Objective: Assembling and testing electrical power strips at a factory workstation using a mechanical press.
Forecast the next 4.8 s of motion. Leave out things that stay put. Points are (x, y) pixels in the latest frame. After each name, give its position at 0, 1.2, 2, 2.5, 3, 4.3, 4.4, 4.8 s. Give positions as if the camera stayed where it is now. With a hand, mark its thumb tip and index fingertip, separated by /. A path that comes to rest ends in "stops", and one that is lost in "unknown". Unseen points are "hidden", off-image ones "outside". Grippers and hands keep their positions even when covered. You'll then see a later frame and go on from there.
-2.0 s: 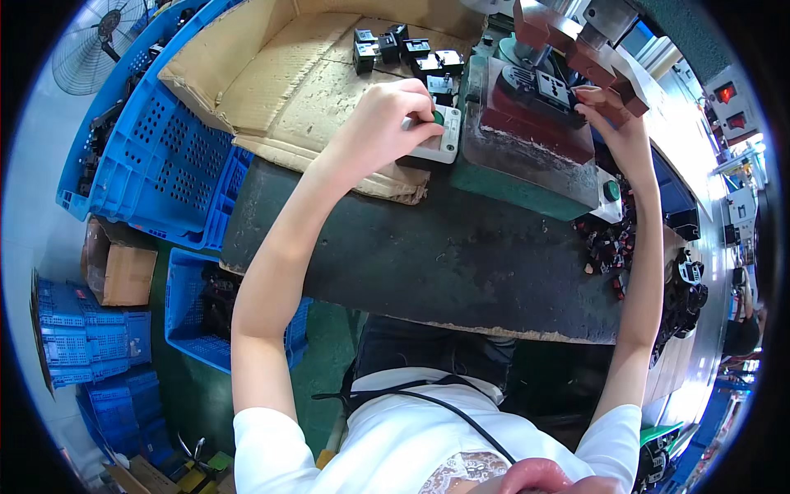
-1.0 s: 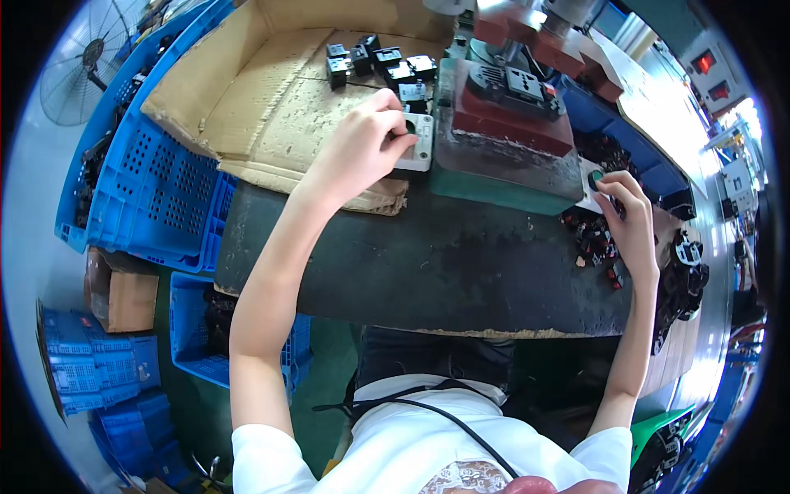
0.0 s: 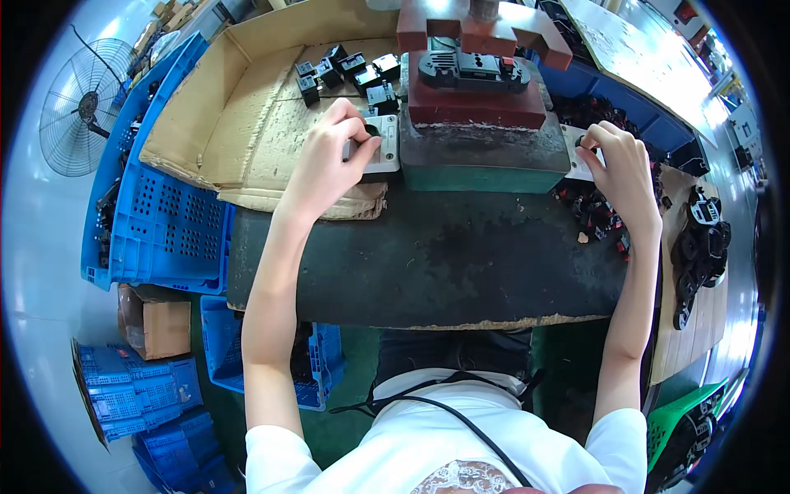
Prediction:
black power strip housing: (474, 70) (469, 69) (482, 124) (465, 173) (399, 184) (159, 390) (164, 386) hidden
red rocker switch: (507, 64) (506, 69) (539, 140) (541, 199) (467, 159) (157, 397) (170, 393) hidden
left hand: (376, 141)/(360, 143) (450, 96)/(436, 51) (436, 143)/(442, 89) (409, 182)/(416, 128) (377, 219)/(340, 145) (175, 375)/(142, 376) (167, 373)/(139, 375) (144, 370)/(143, 372)
right hand: (586, 149)/(595, 147) (578, 155)/(576, 133) (577, 150)/(574, 130) (580, 150)/(576, 128) (582, 148)/(578, 128) (590, 128)/(579, 109) (589, 125)/(579, 107) (593, 132)/(583, 112)

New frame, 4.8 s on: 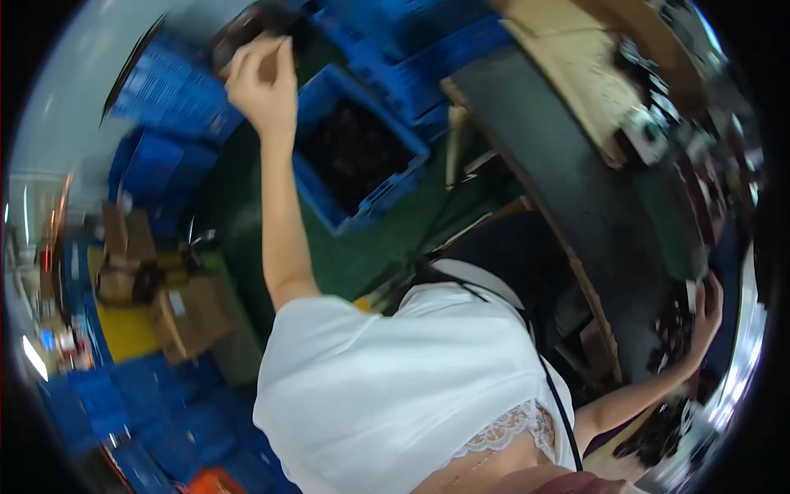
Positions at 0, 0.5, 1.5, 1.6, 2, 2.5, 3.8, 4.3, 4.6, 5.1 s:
black power strip housing: hidden hidden hidden (684, 408) (728, 385) (708, 176) stops
black socket module: hidden hidden (644, 53) (644, 53) (645, 53) (729, 129) (718, 183) stops
red rocker switch: hidden hidden hidden hidden hidden hidden (709, 301) (723, 292) (726, 292) (722, 278)
left hand: (289, 40)/(284, 42) (523, 43)/(521, 42) (619, 27)/(606, 41) (628, 45)/(611, 51) (617, 67)/(618, 48) (689, 122)/(690, 102) (663, 150)/(673, 136) (640, 135)/(648, 126) stops
right hand: (702, 287)/(709, 272) (700, 380)/(703, 377) (686, 404)/(688, 411) (680, 410)/(686, 409) (717, 386)/(728, 381) (705, 199)/(710, 175) (705, 302)/(710, 300) (717, 300)/(721, 296) (718, 299)/(728, 287) (718, 282)/(724, 272)

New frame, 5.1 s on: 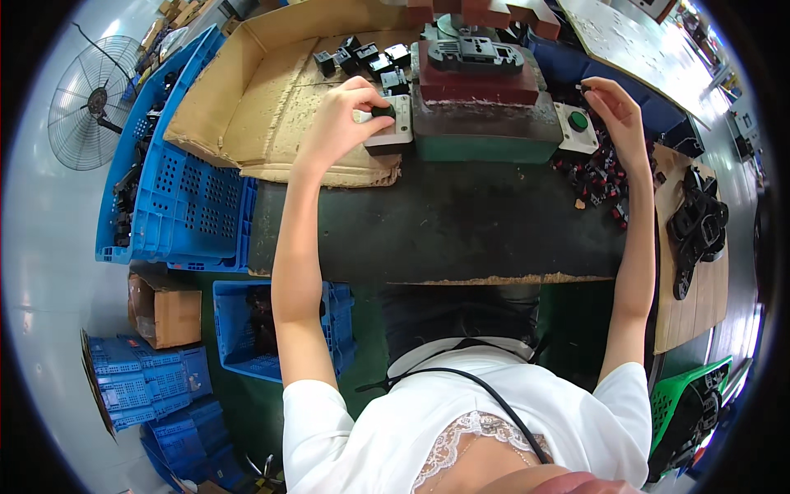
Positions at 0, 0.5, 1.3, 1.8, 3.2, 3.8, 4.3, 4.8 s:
black power strip housing: (475, 56) (475, 56) (475, 56) (475, 56) (475, 56) (475, 56) (489, 82) (499, 153)
black socket module: (478, 49) (478, 49) (478, 49) (478, 49) (478, 49) (478, 49) (487, 88) (498, 161)
red rocker switch: (585, 90) (505, 43) (507, 47) (509, 46) hidden (501, 54) (525, 88) (554, 154)
left hand: (389, 119)/(384, 105) (392, 121)/(383, 108) (394, 115)/(385, 104) (394, 114)/(386, 103) (385, 118)/(373, 116) (453, 78)/(425, 40) (463, 103)/(480, 66) (463, 171)/(457, 121)
right hand: (589, 95)/(582, 81) (518, 51)/(512, 41) (521, 49)/(511, 39) (522, 49)/(515, 39) (576, 130)/(580, 123) (688, 194)/(692, 191) (690, 200)/(704, 210) (688, 203)/(703, 218)

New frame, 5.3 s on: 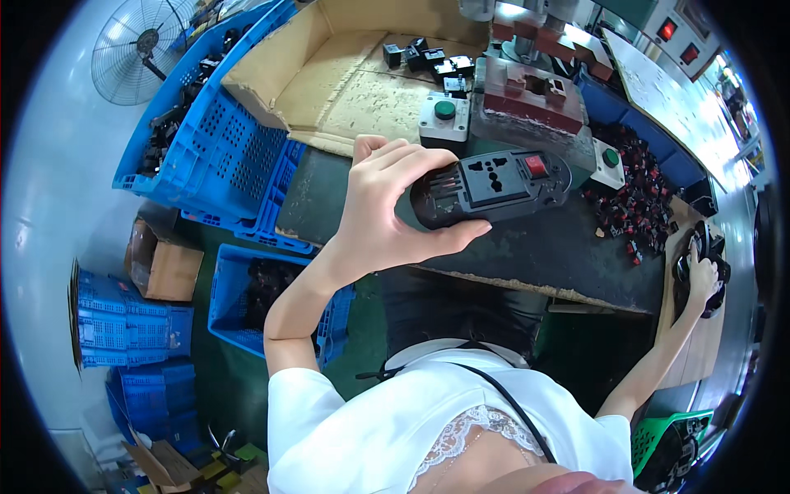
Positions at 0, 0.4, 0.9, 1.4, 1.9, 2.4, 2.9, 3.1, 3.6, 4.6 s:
black power strip housing: (491, 186) (445, 190) (404, 193) (314, 228) hidden hidden hidden hidden hidden hidden
black power strip housing: (700, 243) (692, 238) (705, 195) (558, 52) (548, 65) (537, 80) stops
black socket module: (491, 178) (443, 188) (399, 194) (310, 228) hidden hidden hidden hidden hidden hidden
black socket module: (393, 54) (393, 54) (393, 54) (393, 54) (393, 54) (393, 54) (397, 57) (384, 58) (369, 79) (511, 51)
red rocker switch: (536, 165) (490, 171) (443, 171) (333, 202) hidden hidden hidden hidden hidden hidden
left hand: (473, 227)/(452, 170) (428, 229)/(407, 173) (391, 228)/(362, 177) (319, 251)/(285, 222) (235, 296)/(199, 277) (312, 133)/(313, 127) (395, 66)/(404, 49) (391, 55)/(373, 54) (365, 65)/(363, 64) (501, 55)/(501, 37)
right hand: (692, 246)/(704, 268) (690, 228)/(702, 248) (709, 199)/(712, 193) (567, 65)/(558, 52) (584, 82)/(577, 57) (628, 119)/(625, 100) (694, 148)/(684, 136) (696, 147)/(686, 143) (651, 165)/(651, 157) (642, 169)/(645, 157)

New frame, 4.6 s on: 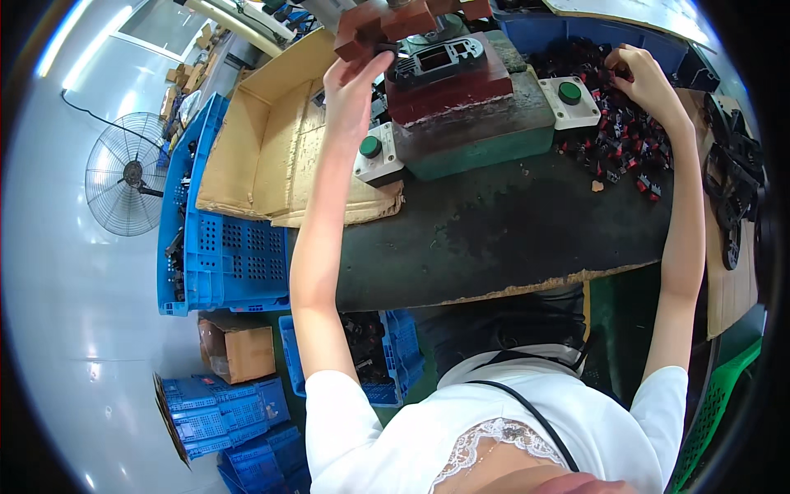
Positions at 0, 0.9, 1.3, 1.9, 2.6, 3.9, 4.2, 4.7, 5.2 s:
black power strip housing: (436, 61) (436, 61) (436, 61) (436, 61) (436, 61) (436, 61) (436, 61) (441, 60) (403, 133)
black power strip housing: hidden hidden hidden hidden hidden hidden (718, 116) (699, 55) (498, 35)
black socket module: (386, 52) (435, 55) (435, 55) (435, 55) (435, 55) (435, 55) (435, 55) (444, 61) (403, 130)
red rocker switch: (615, 70) (619, 51) (583, 46) (448, 45) (459, 48) (459, 48) (459, 48) (469, 50) (428, 106)
left hand: (386, 60)/(378, 40) (393, 71)/(394, 62) (375, 133)/(368, 117) (378, 140)/(370, 142) (387, 142)/(374, 145) (380, 141)/(373, 137) (416, 94)/(384, 64) (445, 89)/(417, 50) (417, 171)/(365, 122)
right hand: (619, 77)/(614, 62) (616, 56)/(610, 37) (598, 58)/(585, 29) (491, 41)/(480, 33) (508, 25)/(498, 21) (700, 88)/(702, 79) (725, 114)/(733, 113) unknown

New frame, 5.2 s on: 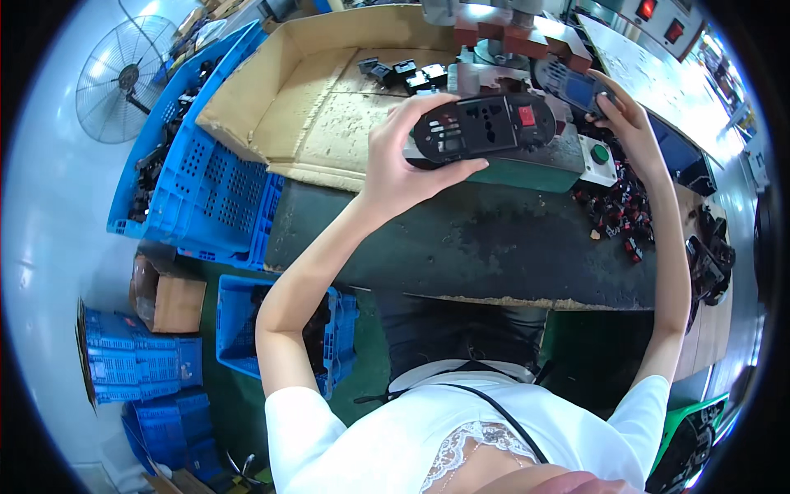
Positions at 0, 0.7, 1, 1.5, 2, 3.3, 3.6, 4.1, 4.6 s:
black power strip housing: (484, 127) (348, 220) (293, 265) (241, 311) hidden hidden hidden hidden hidden
black power strip housing: (575, 89) (493, 62) (521, 73) (512, 81) stops
black socket module: (486, 125) (344, 217) (291, 264) (239, 306) hidden hidden hidden hidden hidden
black socket module: hidden hidden hidden hidden hidden (366, 69) (367, 67) (374, 60) (480, 59)
red rocker switch: (526, 116) (368, 201) (302, 249) (242, 292) hidden hidden hidden hidden hidden
left hand: (477, 164)/(454, 102) (352, 251)/(323, 210) (310, 290)/(272, 258) (253, 320)/(218, 308) (232, 287)/(225, 292) (340, 97)/(355, 79) (338, 90)/(369, 71) (372, 73)/(371, 51) (485, 68)/(475, 48)
right hand: (600, 98)/(590, 74) (511, 86)/(498, 62) (544, 88)/(531, 57) (648, 116)/(639, 93) (646, 121)/(636, 104) (658, 159)/(656, 148) (650, 171)/(650, 158) (645, 166)/(644, 156) (645, 164)/(645, 154)

